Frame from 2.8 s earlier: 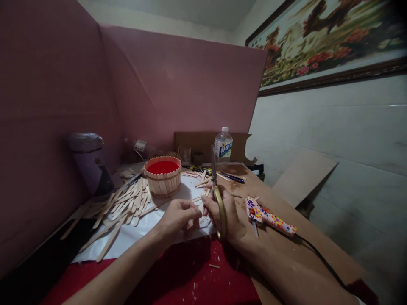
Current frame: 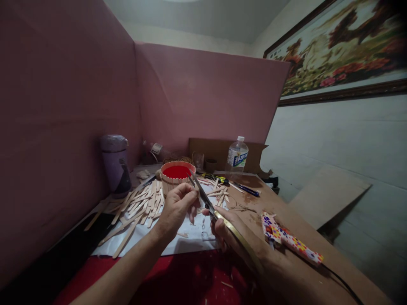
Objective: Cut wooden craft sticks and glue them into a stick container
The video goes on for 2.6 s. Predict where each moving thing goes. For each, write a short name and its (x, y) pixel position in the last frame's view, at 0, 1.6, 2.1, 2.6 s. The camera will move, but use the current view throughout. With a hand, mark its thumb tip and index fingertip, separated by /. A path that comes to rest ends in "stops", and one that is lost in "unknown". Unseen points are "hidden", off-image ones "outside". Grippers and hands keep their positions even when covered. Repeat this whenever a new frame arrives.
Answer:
left hand: (202, 190)/(196, 198) (200, 194)/(196, 206) stops
right hand: (217, 219)/(203, 218) (205, 216)/(196, 224) (202, 222)/(197, 221) (200, 220)/(199, 226)

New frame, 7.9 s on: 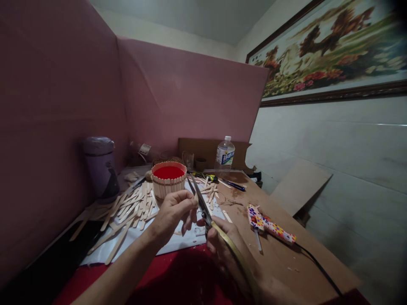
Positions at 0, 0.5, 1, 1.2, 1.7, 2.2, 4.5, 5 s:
gold-handled scissors: (209, 220) (206, 207) (205, 200) (199, 213) (206, 216) stops
small cut craft stick piece: (196, 197) (201, 194) (193, 194) (192, 194) (202, 184) (210, 185) (196, 213) (210, 194)
left hand: (200, 200)/(194, 211) (203, 199)/(198, 209) (196, 195)/(192, 205) (196, 195)/(194, 203) (185, 189)/(184, 198) (166, 188)/(169, 182) unknown

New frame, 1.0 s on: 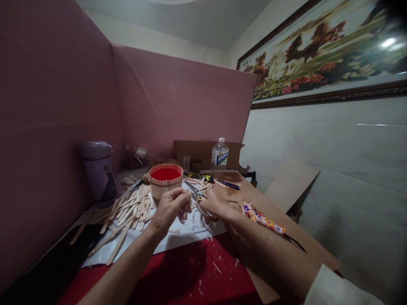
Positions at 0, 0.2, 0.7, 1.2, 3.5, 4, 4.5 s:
gold-handled scissors: (201, 198) (196, 210) (202, 212) stops
small cut craft stick piece: (189, 193) (189, 193) (198, 184) (205, 185) (193, 211) (206, 193) (198, 201)
left hand: (193, 193)/(189, 204) (193, 193)/(191, 202) (182, 189)/(182, 197) (163, 189)/(166, 184) unknown
right hand: (201, 203)/(201, 199) (195, 202)/(197, 204) (196, 186)/(194, 195) (204, 197)/(199, 199) (194, 210)/(195, 215) (210, 189)/(211, 191) (201, 196)/(197, 195)

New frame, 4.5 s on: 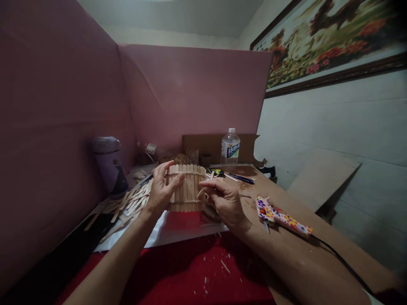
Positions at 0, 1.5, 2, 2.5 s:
small cut craft stick piece: (202, 192) (196, 185) stops
right hand: (205, 188)/(201, 186) (207, 198)/(194, 184) (207, 199)/(195, 181) (208, 201)/(194, 183)

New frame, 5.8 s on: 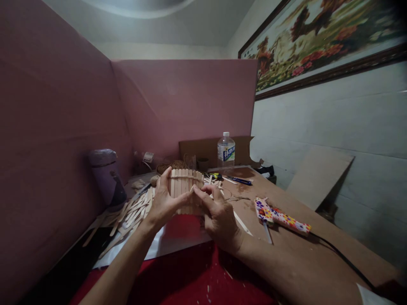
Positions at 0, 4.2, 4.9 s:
right hand: (206, 206)/(194, 187) (208, 197)/(199, 184) (196, 190)/(198, 191)

